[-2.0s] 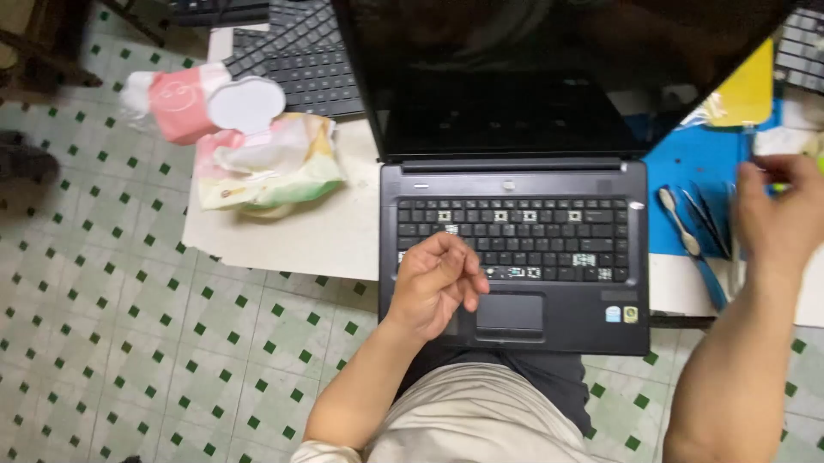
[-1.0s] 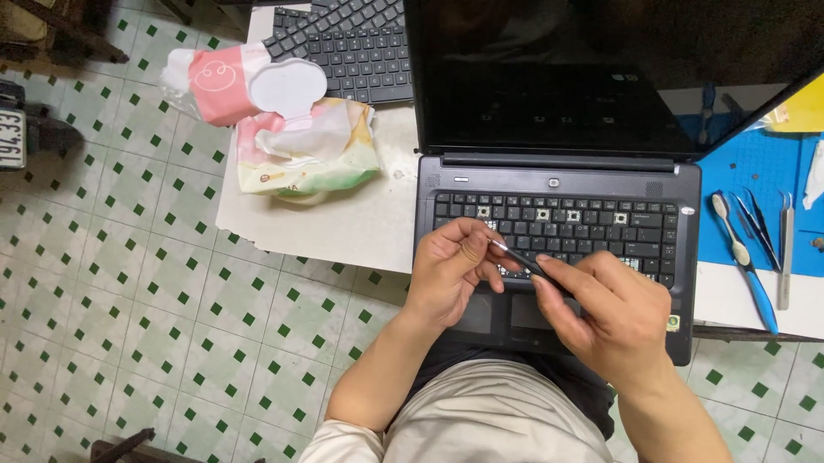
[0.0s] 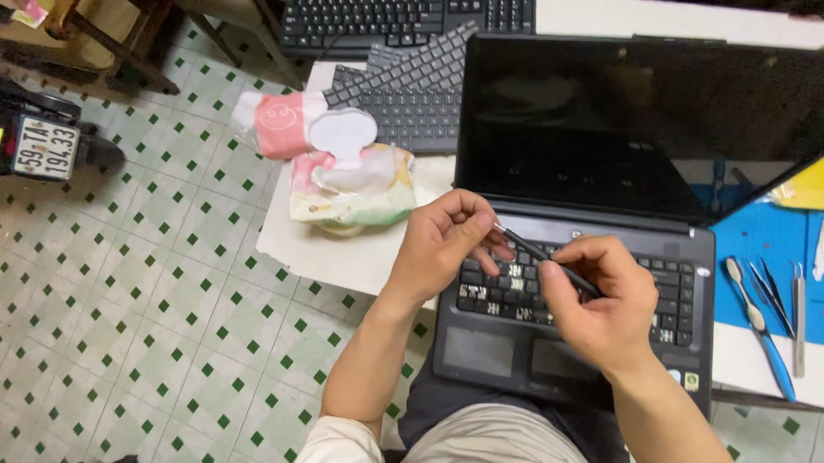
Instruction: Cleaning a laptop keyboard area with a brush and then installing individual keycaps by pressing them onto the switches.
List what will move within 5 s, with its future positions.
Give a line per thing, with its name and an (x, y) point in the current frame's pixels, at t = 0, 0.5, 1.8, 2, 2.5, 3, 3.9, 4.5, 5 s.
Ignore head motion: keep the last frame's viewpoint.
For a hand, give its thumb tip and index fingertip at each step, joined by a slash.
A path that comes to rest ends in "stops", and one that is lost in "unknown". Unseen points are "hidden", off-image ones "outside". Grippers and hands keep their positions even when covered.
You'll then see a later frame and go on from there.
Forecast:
black precision screwdriver: (546, 258) (543, 178) (533, 190) (539, 184) (528, 140) (497, 115) (487, 107) (495, 99) (479, 88)
left hand: (489, 214)/(495, 221) (468, 138)/(473, 149) (475, 124)/(499, 123) (442, 92)/(438, 73) (492, 74)/(491, 46) (494, 76)/(492, 55) stops
right hand: (553, 257)/(559, 256) (543, 189)/(566, 189) (521, 206)/(537, 209) (531, 201)/(547, 204) (520, 159)/(534, 163) (495, 132)/(488, 139) (489, 118)/(475, 123) (482, 107)/(488, 105) (483, 138)/(474, 149)

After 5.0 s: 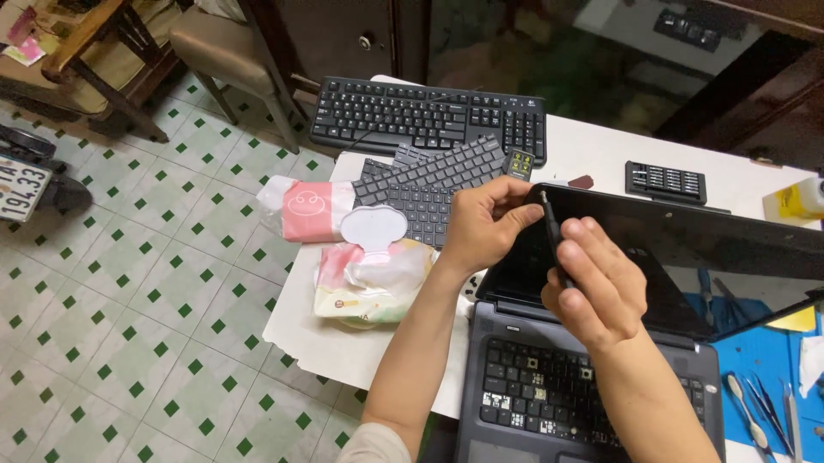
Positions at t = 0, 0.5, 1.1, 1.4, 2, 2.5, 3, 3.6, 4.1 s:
black precision screwdriver: (555, 237) (552, 242) (557, 247) (553, 245) (555, 245) (555, 239) (574, 251) (571, 248) (562, 236)
black laptop with missing keys: (599, 324) (599, 322) (598, 321) (599, 320) (599, 320) (601, 326) (617, 336) (621, 330) (610, 304)
left hand: (544, 205)/(542, 191) (545, 207)/(542, 194) (544, 205)/(541, 195) (543, 206)/(541, 195) (541, 209)/(539, 200) (539, 208)/(539, 197) (525, 205)/(529, 196) stops
right hand: (551, 277)/(557, 298) (540, 274)/(550, 315) (541, 268)/(564, 311) (540, 270)/(556, 316) (535, 274)/(575, 306) (543, 276)/(563, 322) (548, 277)/(573, 310) (558, 303)/(569, 256) (541, 250)/(584, 293)

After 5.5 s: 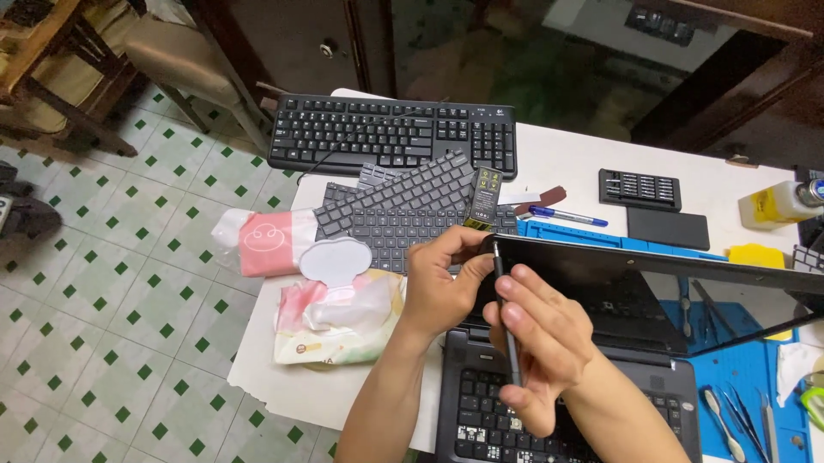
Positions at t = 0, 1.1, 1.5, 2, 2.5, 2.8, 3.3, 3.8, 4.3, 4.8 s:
black precision screwdriver: (506, 313) outside outside outside outside outside outside outside outside outside
black laptop with missing keys: (573, 347) (571, 359) (586, 384) stops
left hand: (495, 254)/(493, 246) (498, 269)/(483, 221) (478, 439)/(457, 407) outside outside outside outside outside outside outside
right hand: (519, 394)/(513, 314) outside outside outside outside outside outside outside outside outside

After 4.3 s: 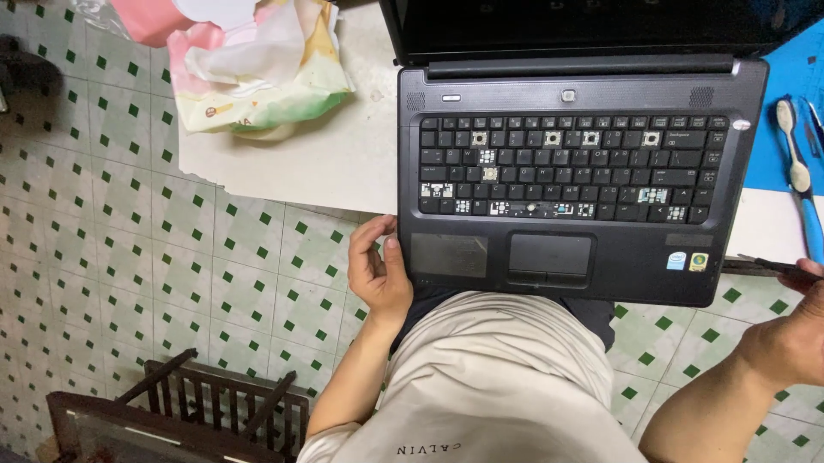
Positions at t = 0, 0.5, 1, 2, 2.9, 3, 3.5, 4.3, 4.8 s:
black precision screwdriver: (785, 269) (770, 250) (771, 242) (789, 244) (788, 238) stops
left hand: (387, 240)/(384, 226) (383, 232)/(382, 216) (383, 229)/(382, 213) (356, 188)/(345, 176) (363, 189)/(353, 175) stops
right hand: outside/(806, 266) (815, 262)/(794, 265) (811, 246)/(802, 250) (804, 240)/outside (801, 234)/outside (798, 233)/outside stops

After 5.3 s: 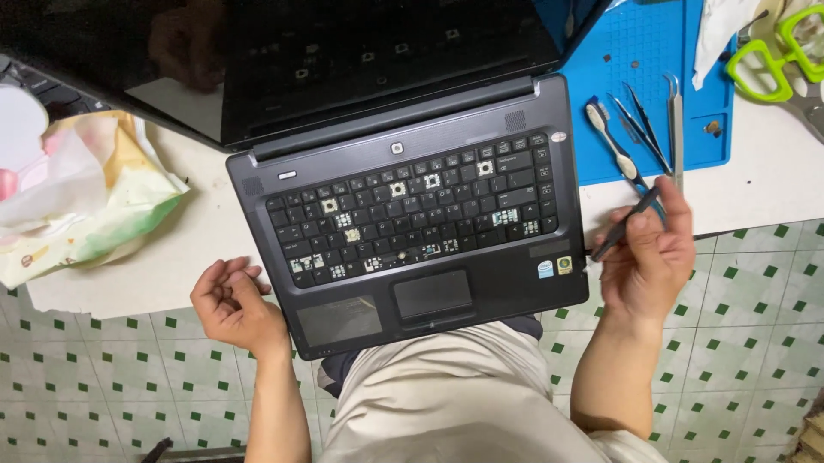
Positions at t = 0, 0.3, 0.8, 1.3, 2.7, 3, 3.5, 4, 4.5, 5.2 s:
black precision screwdriver: (626, 223) (609, 144) (598, 150) (589, 155) stops
blue and white toothbrush: (627, 167) (627, 167) (627, 167) (627, 167) (627, 167) (627, 167) (627, 167) (627, 167) (651, 167) (480, 274)
small black keycap: hidden hidden (323, 227) (323, 227) (300, 254) (310, 269) (329, 299) (345, 287) (359, 277) (380, 281)
left hand: (231, 274)/(222, 265) (238, 273)/(224, 264) (290, 278)/(270, 261) (298, 249)/(295, 234) (299, 254)/(295, 253) (274, 270)/(295, 271) (335, 305)/(325, 315) (336, 313)/(340, 309) (355, 296)/(355, 258) (366, 293)/(373, 268)
right hand: (634, 218)/(661, 181) (604, 156)/(625, 123) unknown

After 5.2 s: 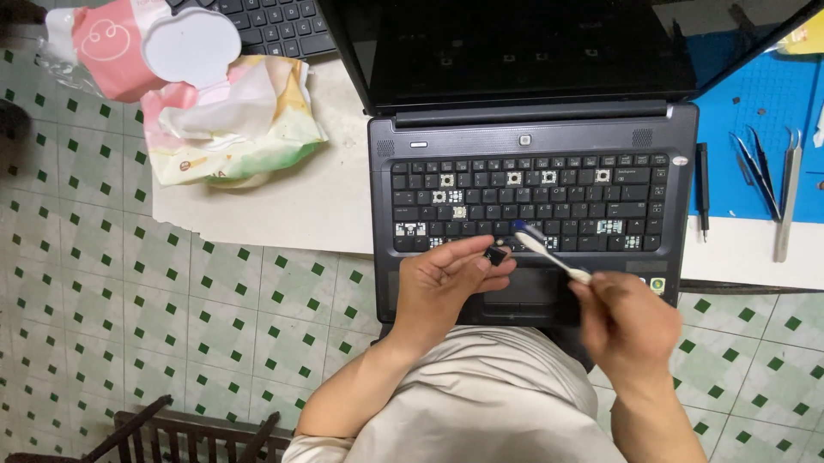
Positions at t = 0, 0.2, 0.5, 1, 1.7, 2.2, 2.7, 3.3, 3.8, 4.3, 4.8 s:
blue and white toothbrush: (579, 275) (562, 287) (564, 287) (568, 301) (567, 303) (580, 303) (573, 309) (567, 305) (579, 313) (562, 322) (595, 313)
small black keycap: (496, 255) (493, 255) (494, 259) (496, 254) (510, 257) (498, 269) (497, 280) (497, 275) (499, 276) (494, 287) (490, 282)
left hand: (483, 262)/(493, 241) (486, 267)/(496, 243) (484, 271)/(493, 248) (486, 265)/(497, 243) (498, 274)/(505, 247) (497, 285)/(501, 254) (495, 278)/(496, 273) (496, 290)/(505, 254) (495, 285)/(508, 259) (502, 297)/(510, 274) (485, 290)/(496, 263)
right hand: (579, 283)/(594, 288) (563, 297)/(585, 311) (568, 295)/(584, 308) (570, 306)/(588, 320) (571, 310)/(588, 322) (583, 316)/(602, 330) (575, 320)/(590, 327) (572, 316)/(587, 324) (583, 326)/(601, 333) (569, 337)/(583, 352) (601, 325)/(616, 333)

